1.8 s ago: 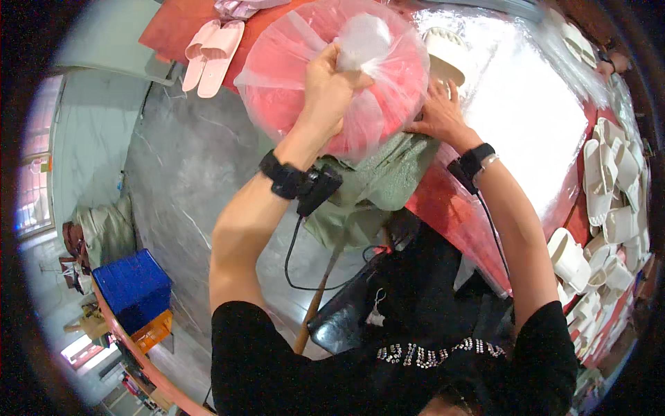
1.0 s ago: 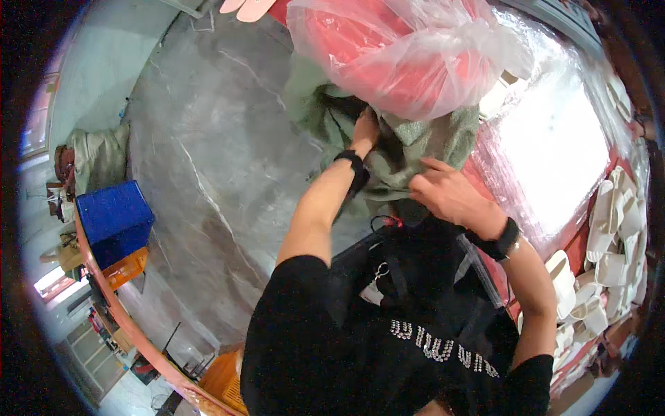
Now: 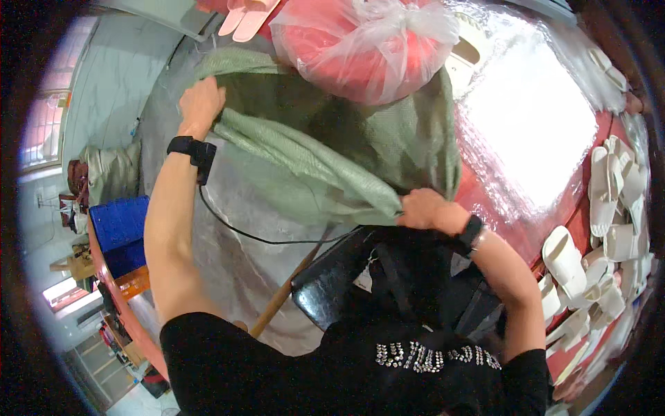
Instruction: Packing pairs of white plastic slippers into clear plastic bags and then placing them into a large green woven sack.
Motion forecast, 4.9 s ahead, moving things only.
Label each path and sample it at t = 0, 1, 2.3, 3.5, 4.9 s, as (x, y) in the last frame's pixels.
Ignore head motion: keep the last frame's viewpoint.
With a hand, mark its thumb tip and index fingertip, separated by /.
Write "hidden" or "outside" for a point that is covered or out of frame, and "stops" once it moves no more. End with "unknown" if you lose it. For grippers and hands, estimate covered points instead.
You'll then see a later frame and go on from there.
green woven sack: (332, 146) (406, 142) (407, 121) stops
clear plastic bag: hidden hidden (499, 204) (503, 214) (478, 216)
left hand: (223, 99)/(217, 95) (380, 137)/(379, 128) (473, 272)/(482, 261) (468, 243)/(480, 242) (503, 167)/(513, 136)
right hand: (394, 223)/(404, 213) (451, 146)/(461, 127) (517, 341)/(521, 325) (558, 392)/(568, 375) (513, 254)/(516, 246)

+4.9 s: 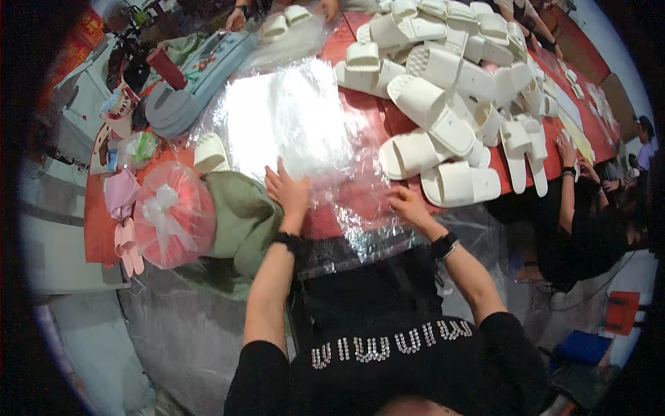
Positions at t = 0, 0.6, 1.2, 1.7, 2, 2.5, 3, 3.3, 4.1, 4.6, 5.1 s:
pair of white slippers: (436, 92) (436, 92) (436, 92) (443, 91) (443, 83) (390, 154) (373, 218) (377, 214) (362, 201) (340, 187) (334, 186)
clear plastic bag: (348, 213) (356, 158) (327, 155) (312, 154) (312, 154) (303, 154) (324, 140) (313, 156) (336, 163) (329, 160) (328, 171)
left hand: (308, 177)/(286, 158) (333, 177)/(327, 148) (335, 198)/(336, 184) (327, 214)/(327, 192) (332, 212)/(329, 191) (305, 179)/(307, 180) (329, 156)/(328, 151) (326, 186)/(330, 175) (360, 219)/(375, 210) (326, 204)/(334, 192) (343, 187)/(334, 197)
right hand: (391, 199)/(388, 192) (389, 161)/(388, 164) (432, 141)/(437, 131) (446, 108)/(459, 92) (448, 90)/(450, 85) (405, 152)/(408, 139) (380, 225)/(382, 216) (383, 213)/(388, 207) (371, 204)/(374, 196) (345, 199)/(346, 192) (376, 179)/(375, 155)

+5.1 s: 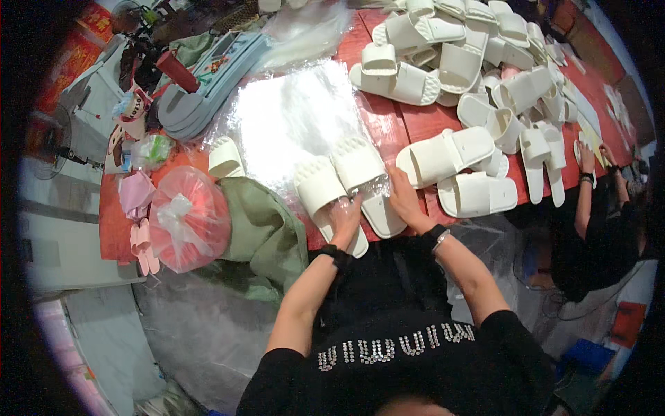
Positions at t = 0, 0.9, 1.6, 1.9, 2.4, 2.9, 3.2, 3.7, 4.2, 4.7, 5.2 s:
pair of white slippers: (348, 194) (353, 187) (354, 184) (359, 187) (359, 184) (357, 179) (359, 181) (352, 206) stops
clear plastic bag: (343, 177) (358, 206) (356, 194) (362, 203) (361, 204) (362, 202) (362, 202) (360, 222) (355, 214) (355, 214) (356, 208)
left hand: (357, 195)/(348, 203) (347, 186)/(337, 172) (356, 182)/(348, 178) (372, 213)/(362, 192) (391, 208)/(378, 190) (392, 187)/(393, 177) (362, 234)/(354, 212) (324, 289)/(327, 275) (330, 283)/(345, 272) (330, 242)/(330, 233) (357, 257)/(361, 230)
right hand: (391, 187)/(390, 163) (383, 289)/(362, 285) (396, 250)/(386, 244) (404, 247)/(403, 232) (404, 262)/(404, 255) (417, 250)/(417, 245) (422, 254)/(420, 247) (423, 255)/(406, 246) (407, 262)/(401, 255) (406, 229)/(412, 224) (400, 230)/(398, 225)

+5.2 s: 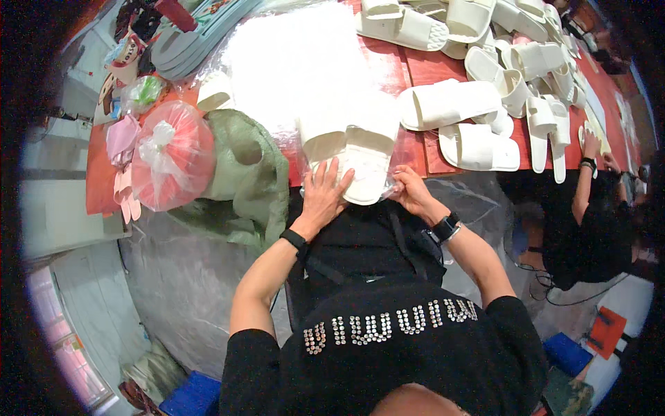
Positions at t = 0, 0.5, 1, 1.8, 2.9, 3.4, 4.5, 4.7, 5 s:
green woven sack: (244, 179) (244, 179) (260, 181) (225, 252) (257, 196) stops
pair of white slippers: (348, 148) (311, 124) (194, 259) (219, 244) hidden hidden hidden hidden hidden
clear plastic bag: (349, 152) (310, 132) (192, 259) (212, 235) hidden hidden hidden hidden hidden
white slipper: (479, 148) (479, 148) (479, 148) (479, 148) (479, 148) (476, 151) (395, 115) stops
white slipper: (449, 105) (449, 105) (449, 105) (449, 105) (449, 105) (449, 105) (429, 79) (415, 71) (415, 71)
clear plastic bag: hidden hidden hidden hidden hidden (303, 74) (313, 86) (307, 85) (315, 106)
left hand: (346, 202)/(352, 171) (245, 173)/(243, 154) (166, 274)/(163, 268) (203, 245)/(199, 244) (278, 194)/(278, 186) (256, 186)/(250, 190) (310, 109)/(309, 106) (297, 93)/(304, 97) (335, 118)/(329, 101)
right hand: (394, 177)/(392, 172) (399, 135)/(380, 140) (284, 242)/(277, 234) (278, 301)/(283, 302) (298, 251)/(304, 239) (474, 135)/(491, 121) (391, 99)/(403, 91) (392, 120)/(402, 90) (341, 114)/(344, 81)

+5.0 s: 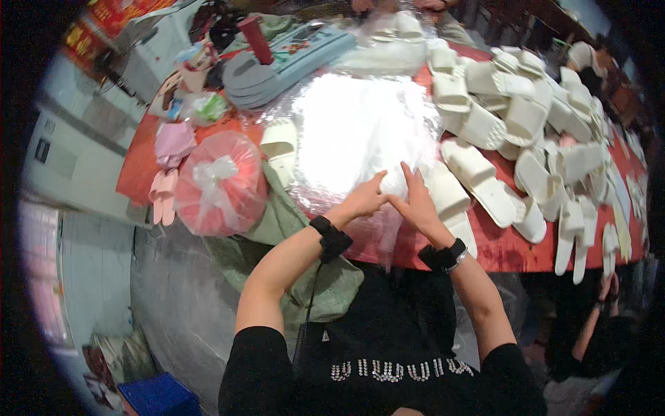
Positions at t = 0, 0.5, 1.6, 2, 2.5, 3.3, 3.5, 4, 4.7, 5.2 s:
white slipper: (279, 149) (276, 144) (340, 116) stops
clear plastic bag: (374, 182) (365, 184) (384, 205) (421, 227) (390, 196) (379, 195) (383, 194) (372, 192) (361, 177) (361, 183)
left hand: (390, 197)/(387, 178) (284, 145)/(274, 144) (343, 127)/(342, 122) (422, 193)/(427, 179) (404, 198)/(403, 173) (389, 239)/(400, 217) (388, 242)/(400, 220) (363, 211)/(361, 212) (338, 211)/(335, 211) (346, 216)/(342, 216)
right hand: (396, 195)/(406, 164) (425, 197)/(415, 167) (428, 225)/(409, 198) (469, 230)/(467, 203) (450, 263)/(459, 240) (433, 257)/(437, 232) (435, 257)/(438, 234) (419, 253)/(410, 246) (492, 204)/(510, 187) (502, 199)/(519, 187)

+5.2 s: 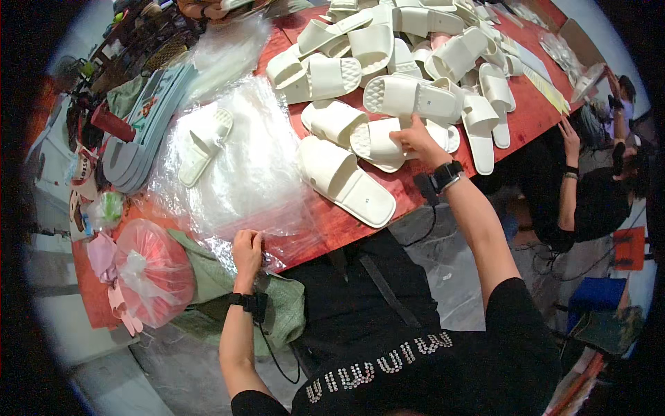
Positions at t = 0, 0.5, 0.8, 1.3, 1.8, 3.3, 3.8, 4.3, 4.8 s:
pair of white slippers: (405, 121) (403, 136) (343, 237) (313, 218) (264, 228) (282, 238) (290, 235) (273, 225) (259, 221)
clear plastic bag: (255, 198) (249, 195) (251, 199) (251, 203) (243, 199) (264, 223) (269, 225) (273, 228) (268, 222)
left hand: (259, 234)/(257, 235) (252, 200)/(251, 200) (274, 192)/(275, 189) (281, 232)/(288, 218) (272, 236)/(267, 226) (291, 247)/(272, 232) (297, 234)/(277, 217) (283, 234)/(267, 222) (269, 219)/(252, 216)
right hand: (394, 133)/(409, 111) (418, 145)/(420, 125) (356, 248)/(356, 222) (309, 227)/(318, 212) (299, 199)/(282, 179) (287, 286)/(265, 277) (282, 283)/(272, 271) (293, 329)/(281, 330) (334, 237)/(322, 222)

